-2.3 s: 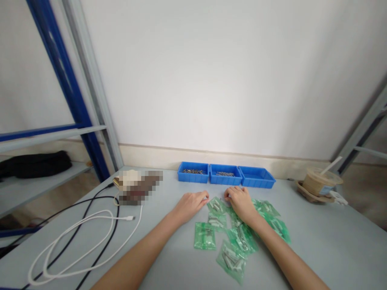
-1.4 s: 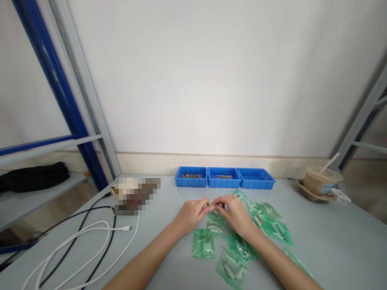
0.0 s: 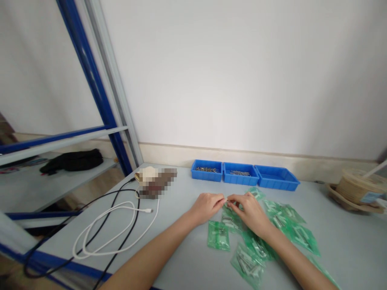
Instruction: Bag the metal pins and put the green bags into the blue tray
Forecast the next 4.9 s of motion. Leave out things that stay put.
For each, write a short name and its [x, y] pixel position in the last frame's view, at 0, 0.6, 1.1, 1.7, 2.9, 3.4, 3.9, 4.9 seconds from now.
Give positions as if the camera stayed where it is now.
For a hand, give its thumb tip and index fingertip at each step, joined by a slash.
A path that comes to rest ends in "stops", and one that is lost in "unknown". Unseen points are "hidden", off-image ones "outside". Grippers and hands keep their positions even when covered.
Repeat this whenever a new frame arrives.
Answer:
small metal pin: [226, 201] [225, 200] [226, 200] [245, 170] hidden hidden hidden hidden
left hand: [225, 200]/[223, 206] [227, 200]/[223, 208] [226, 200]/[223, 208] [215, 186]/[213, 202] [228, 208]/[226, 206] [232, 206]/[230, 204] [232, 206]/[229, 207] [232, 207]/[227, 209]
right hand: [229, 203]/[224, 202] [228, 204]/[225, 204] [228, 203]/[225, 202] [247, 170]/[245, 169] [235, 203]/[234, 206] [237, 204]/[232, 204] stops

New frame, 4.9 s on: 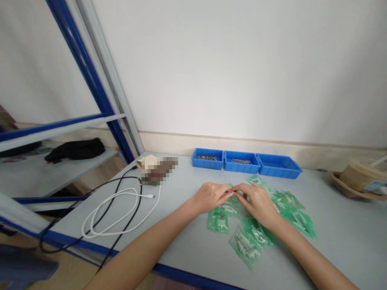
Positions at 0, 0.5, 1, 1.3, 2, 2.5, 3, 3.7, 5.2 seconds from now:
left hand: [231, 194]/[226, 195] [231, 193]/[227, 194] [230, 193]/[228, 196] [232, 196]/[230, 196] [230, 194]/[225, 195] [230, 193]/[225, 194] [231, 197]/[224, 199] [232, 197]/[226, 197] [206, 170]/[208, 182]

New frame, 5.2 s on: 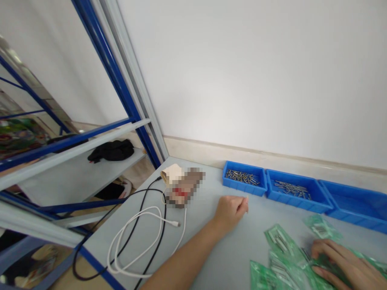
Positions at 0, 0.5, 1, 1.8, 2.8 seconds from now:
small metal pin: hidden [306, 253] [301, 254] [295, 256] [291, 246]
left hand: [245, 199]/[247, 214] [247, 201]/[247, 216] [248, 202]/[246, 216] [285, 256]/[279, 252] [290, 246]/[283, 246]

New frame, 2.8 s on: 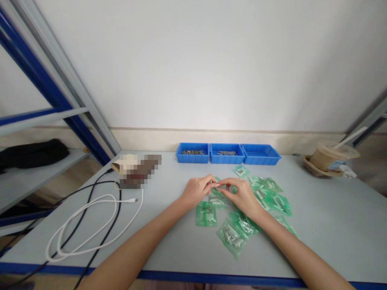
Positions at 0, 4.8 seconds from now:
right hand: [219, 188]/[217, 187] [242, 174]/[236, 173]

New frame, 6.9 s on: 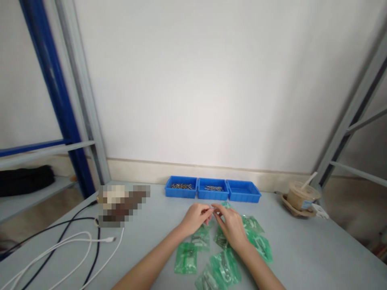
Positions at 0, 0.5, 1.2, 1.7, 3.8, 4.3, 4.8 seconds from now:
drink cup with straw in cardboard holder: [301, 199] [301, 199] [301, 199] [301, 199] [299, 198] [282, 223] [278, 223]
pile of green plastic bags: [223, 246] [223, 246] [225, 249] [203, 230] stops
small metal pin: [213, 209] [214, 180] hidden hidden hidden hidden hidden
left hand: [213, 209]/[210, 222] [198, 198]/[198, 212] [226, 244]/[231, 228] [201, 207]/[203, 205] [208, 217]/[210, 208] stops
right hand: [215, 216]/[210, 206] [215, 178]/[213, 178] [240, 251]/[241, 222] [205, 232]/[205, 213] [285, 207]/[305, 201] [273, 239]/[286, 220] [271, 240]/[273, 216]

